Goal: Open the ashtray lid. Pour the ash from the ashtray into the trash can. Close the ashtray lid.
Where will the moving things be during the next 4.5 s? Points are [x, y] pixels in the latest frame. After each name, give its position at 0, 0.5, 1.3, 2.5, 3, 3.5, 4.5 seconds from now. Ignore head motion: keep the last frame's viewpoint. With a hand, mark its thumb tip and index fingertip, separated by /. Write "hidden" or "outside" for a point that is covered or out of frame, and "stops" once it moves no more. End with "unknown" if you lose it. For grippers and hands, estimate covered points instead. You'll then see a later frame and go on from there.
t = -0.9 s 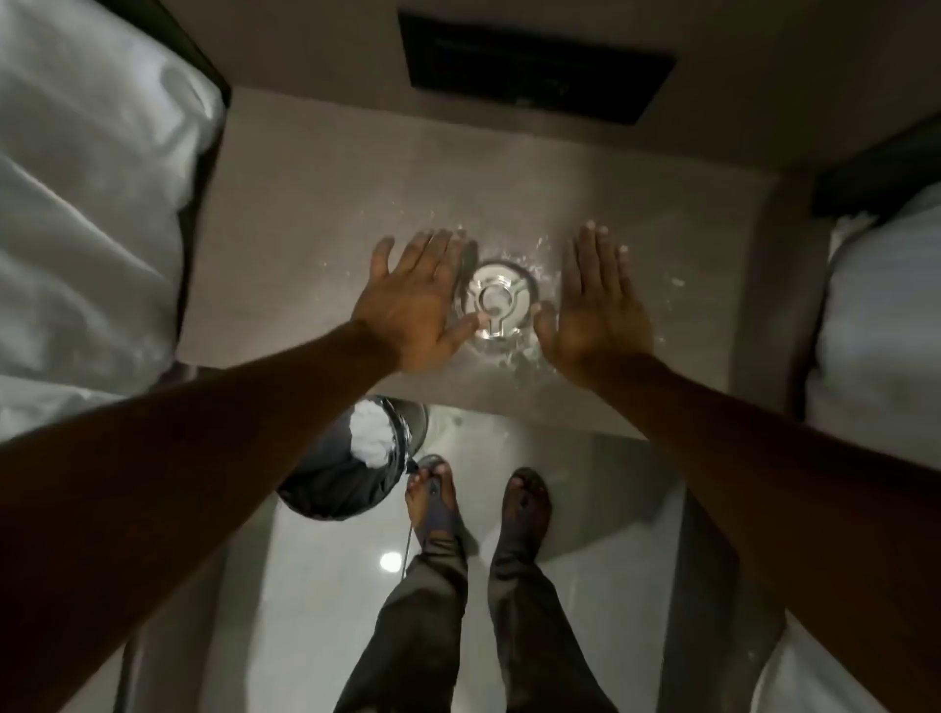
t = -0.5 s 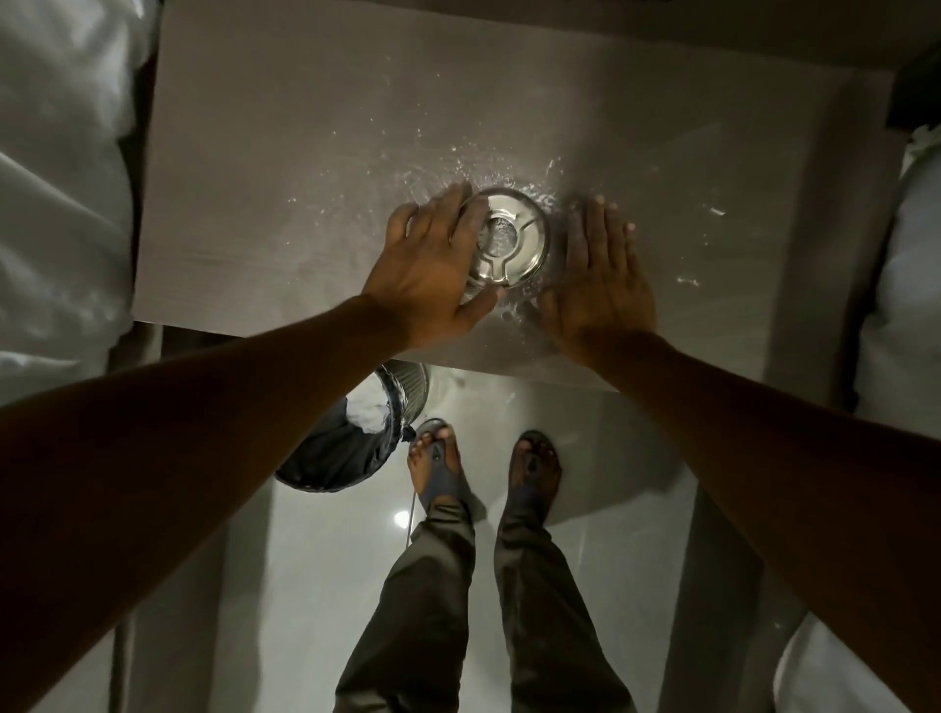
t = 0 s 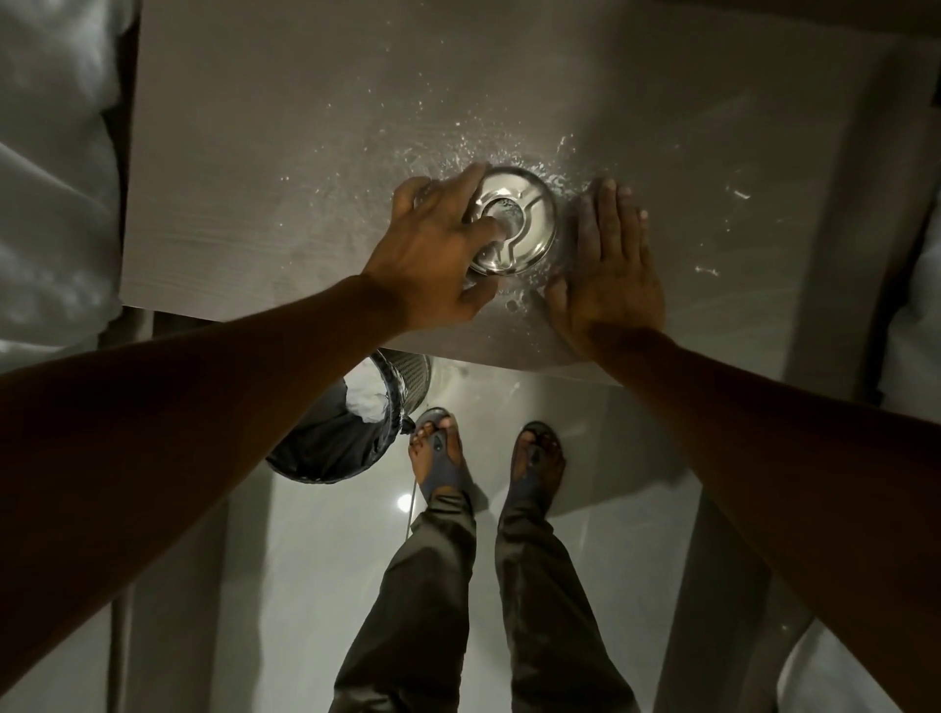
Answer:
round steel ashtray lid with center hole: [506, 221] [390, 187] [400, 185] [400, 185] [400, 185] [400, 185] [418, 173]
round steel ashtray bowl: [507, 226] [507, 226] [512, 233] [334, 393] [345, 396] [496, 222] [517, 205]
left hand: [491, 282]/[493, 235] [408, 247]/[387, 202] [462, 280]/[486, 268] [300, 394]/[328, 379] [306, 401]/[326, 391] [477, 291]/[499, 270] [467, 222]/[426, 193]

